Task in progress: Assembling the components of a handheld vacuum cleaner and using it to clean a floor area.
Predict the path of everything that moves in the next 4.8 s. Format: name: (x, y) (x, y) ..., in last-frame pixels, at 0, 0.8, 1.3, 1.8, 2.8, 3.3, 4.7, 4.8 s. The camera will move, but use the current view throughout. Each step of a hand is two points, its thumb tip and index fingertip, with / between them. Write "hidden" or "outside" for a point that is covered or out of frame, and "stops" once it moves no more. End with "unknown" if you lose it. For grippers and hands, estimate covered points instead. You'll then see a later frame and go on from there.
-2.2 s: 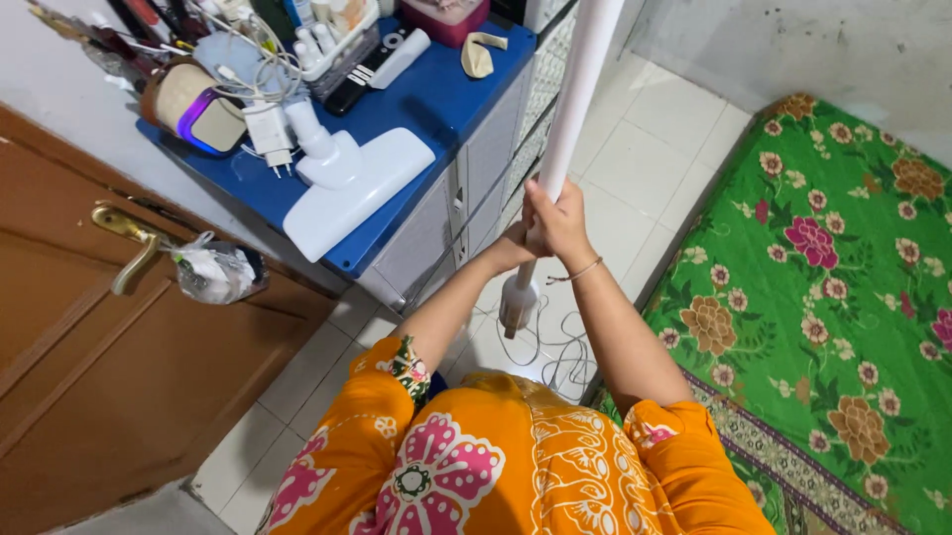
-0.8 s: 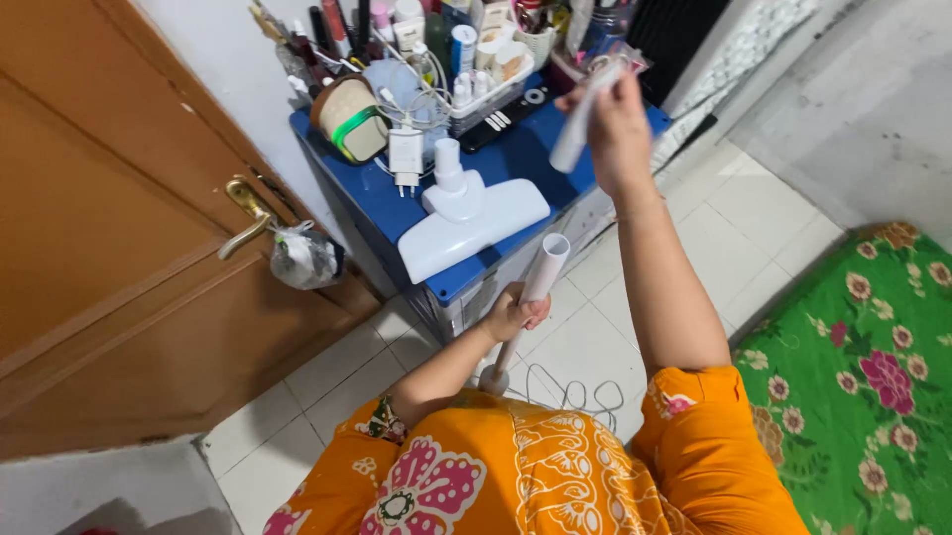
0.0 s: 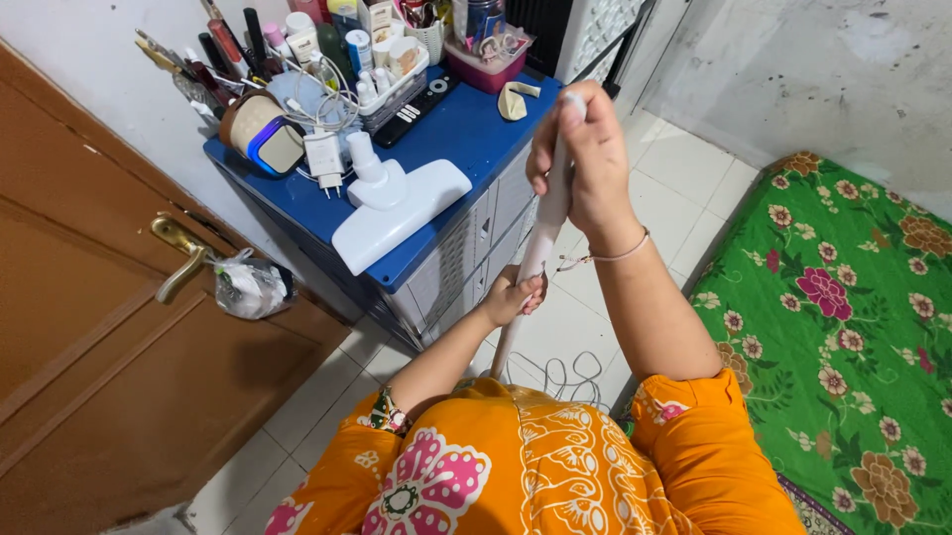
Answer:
white handheld stick vacuum cleaner: (518, 309) (518, 332) (518, 326) (528, 317) (561, 286) (501, 263) (539, 171) (544, 179)
white crevice nozzle: (565, 146) (583, 197) (603, 196) (599, 211) (639, 138) (485, 86) (472, 23) (485, 30)
crumpled cream cloth: (515, 100) (515, 100) (515, 100) (515, 100) (515, 100) (515, 100) (522, 5) (525, 6)
left hand: (540, 279)/(537, 294) (548, 303)/(540, 316) (544, 306)/(550, 306) (562, 298)/(552, 310) (609, 230)/(594, 253) (504, 186)/(512, 208) (528, 104)/(534, 132) (535, 105)/(539, 132)
right hand: (575, 108)/(561, 110) (555, 226)/(581, 220) (563, 190)/(590, 206) (564, 212)/(592, 223) (576, 291)/(577, 263) (504, 134)/(507, 117) (515, 29)/(537, 7) (535, 34)/(554, 5)

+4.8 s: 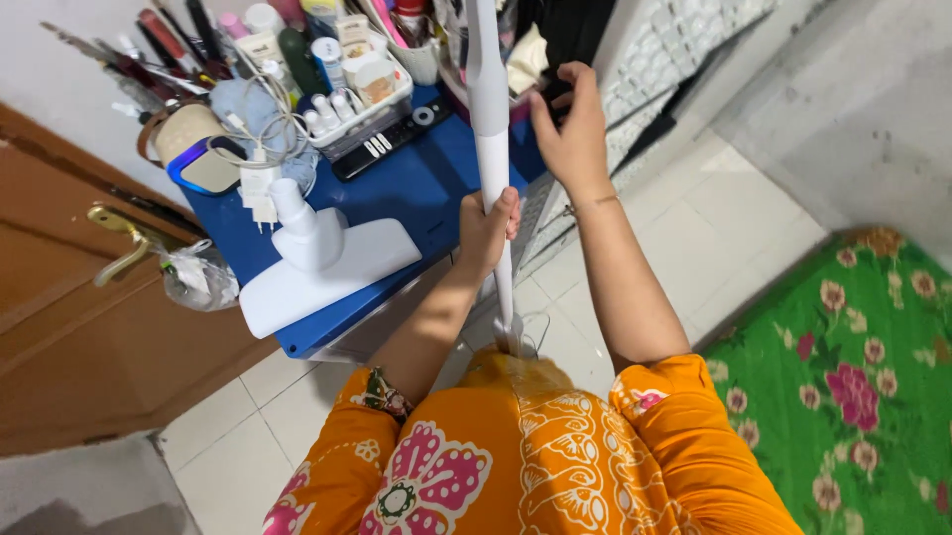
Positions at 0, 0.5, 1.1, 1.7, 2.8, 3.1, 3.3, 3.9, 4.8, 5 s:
white handheld stick vacuum cleaner: (503, 275) (520, 352) (521, 480) (511, 467) (547, 422) (535, 434) (529, 429) (523, 421) (496, 404) (493, 394)
white crevice nozzle: (485, 67) hidden hidden hidden (577, 373) (547, 392) hidden hidden (537, 383) (537, 374)
grey power cord with plug: (533, 330) (533, 330) (533, 330) (533, 330) outside outside outside (544, 509) (507, 498) (497, 477)
left hand: (510, 186)/(515, 213) (586, 297)/(573, 310) (473, 479)/(489, 424) (452, 495)/(449, 490) (554, 442)/(555, 442) (553, 467)/(554, 452) (543, 451)/(539, 443) (548, 429)/(534, 472) (502, 399)/(488, 411) (497, 400)/(491, 406)
right hand: (532, 96)/(563, 65) (498, 357)/(515, 338) (589, 448)/(598, 447) (662, 427)/(648, 424) (554, 523)/(548, 482) (590, 530)/(596, 521) outside (458, 524)/(440, 502) (550, 520)/(562, 505) outside

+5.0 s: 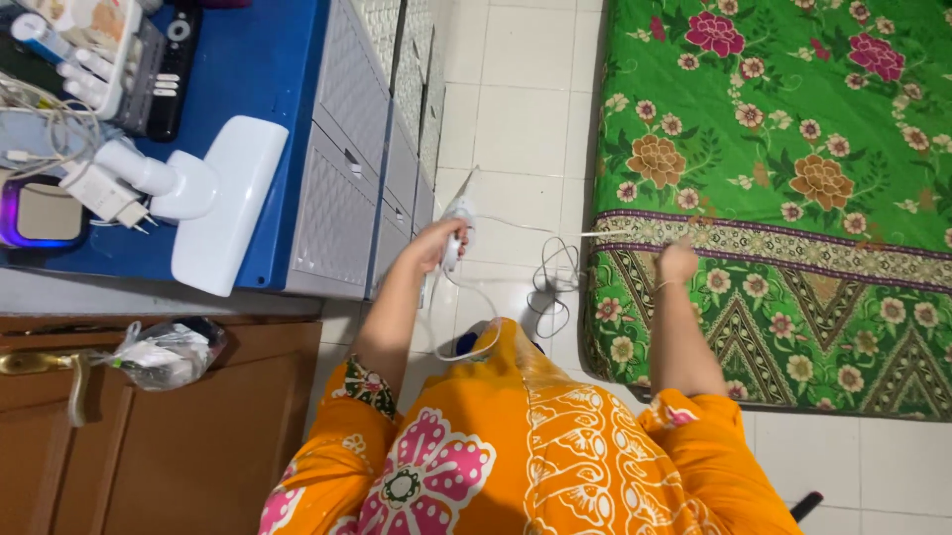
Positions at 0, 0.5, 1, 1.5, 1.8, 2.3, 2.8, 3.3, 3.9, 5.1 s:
white handheld stick vacuum cleaner: (458, 220) (493, 231) (499, 229) (463, 240) (467, 235) (506, 221) (471, 235) (452, 217) (471, 227) (498, 222)
white crevice nozzle: (473, 174) (490, 185) (517, 191) (512, 201) (509, 189) (512, 183) hidden hidden hidden hidden
grey power cord with plug: (513, 267) (539, 272) (496, 280) (478, 269) (478, 261) (510, 267) (486, 248) (464, 234) (491, 258) (508, 260)
left hand: (465, 221)/(466, 230) (532, 252)/(525, 265) (506, 232)/(518, 240) (453, 211)/(459, 222) (459, 206)/(459, 218) (497, 194)/(513, 224) (471, 200)/(473, 212) (433, 182)/(437, 198) (490, 225)/(491, 245) (515, 196)/(514, 222)
right hand: (690, 227)/(667, 245) (454, 309)/(451, 305) (533, 268)/(544, 231) (626, 270)/(631, 268) (700, 231)/(695, 243) (488, 275)/(483, 270) (565, 255)/(572, 240) (650, 275)/(659, 267) (502, 224)/(507, 217) (502, 254)/(510, 262)

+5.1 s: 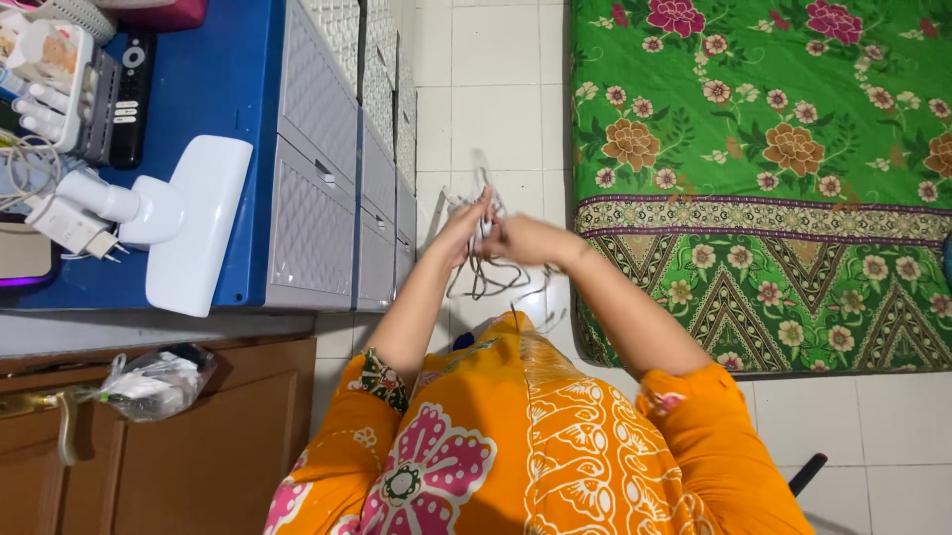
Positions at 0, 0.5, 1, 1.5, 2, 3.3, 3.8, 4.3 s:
white handheld stick vacuum cleaner: (474, 217) (475, 233) (451, 157) (573, 149) (728, 285) outside outside outside
white crevice nozzle: hidden hidden hidden (553, 97) (779, 200) outside outside hidden
grey power cord with plug: (486, 253) (480, 237) (467, 182) (608, 195) (746, 336) outside outside outside
left hand: (488, 189)/(490, 215) (470, 196)/(471, 212) (439, 106)/(449, 127) (603, 153)/(607, 173) (727, 368)/(725, 350) outside outside outside
right hand: (480, 247)/(490, 254) (594, 193)/(593, 183) (826, 308)/(822, 303) (775, 326)/(792, 296) (749, 412)/(753, 396) outside outside outside

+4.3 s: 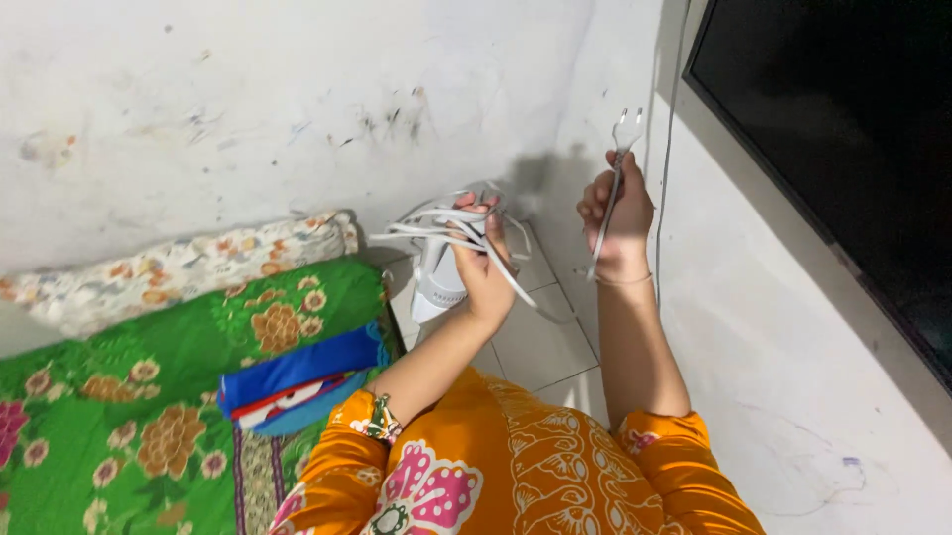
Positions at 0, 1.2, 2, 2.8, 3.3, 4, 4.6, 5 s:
white handheld stick vacuum cleaner: (437, 285) (534, 36) (532, 35) (516, 44) (487, 44) (470, 154) (469, 194) (330, 244)
white crevice nozzle: hidden hidden hidden hidden hidden (369, 177) (348, 218) outside
grey power cord with plug: (454, 230) (566, 6) (565, 1) (543, 18) (512, 24) (572, 85) (587, 119) (469, 242)
left hand: (494, 218)/(481, 205) (579, 2)/outside outside (562, 15)/(559, 5) (537, 34)/(536, 16) (588, 146)/(581, 137) (595, 201)/(588, 201) (524, 243)/(551, 224)
right hand: (632, 155)/(609, 158) outside outside outside (537, 24)/(544, 31) (489, 107)/(486, 87) (527, 174)/(525, 164) (460, 215)/(441, 183)

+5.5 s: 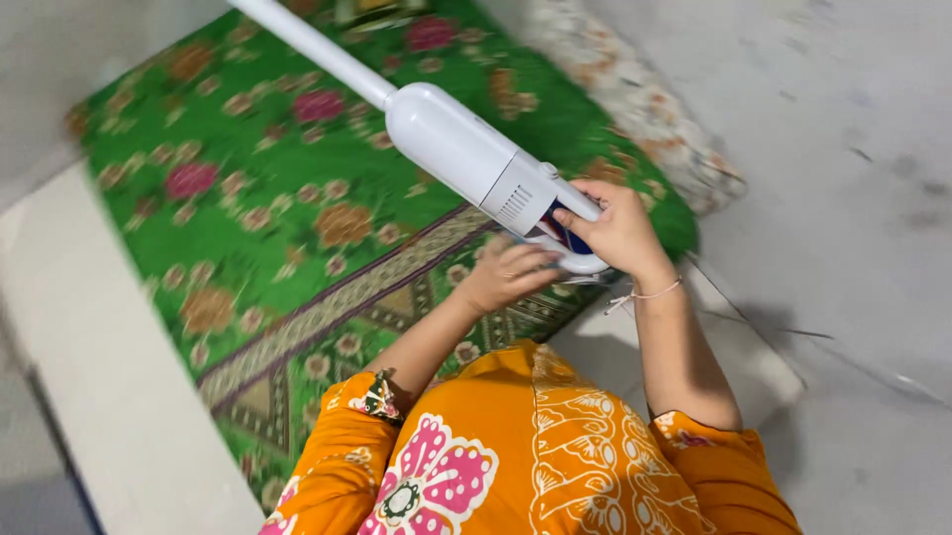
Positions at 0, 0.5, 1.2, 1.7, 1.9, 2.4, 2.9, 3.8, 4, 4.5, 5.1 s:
white handheld stick vacuum cleaner: (461, 152) (303, 234) (319, 238) (325, 241) (328, 231) (323, 232) (327, 244) (315, 278) (286, 292) (114, 468) outside
left hand: (539, 284)/(558, 270) (284, 249)/(294, 211) (307, 248)/(307, 217) (319, 250)/(324, 209) (317, 236)/(317, 206) (315, 242)/(320, 209) (308, 263)/(337, 202) (304, 335)/(339, 278) (299, 355)/(354, 301) (153, 502)/(190, 446) outside
right hand: (556, 219)/(557, 195) (420, 257)/(407, 233) (446, 279)/(432, 263) (457, 238)/(455, 292) (437, 283)/(442, 294) (431, 297)/(452, 311) (435, 312)/(436, 326) (420, 272)/(446, 324) (390, 287)/(419, 336) (227, 456)/(261, 498) outside

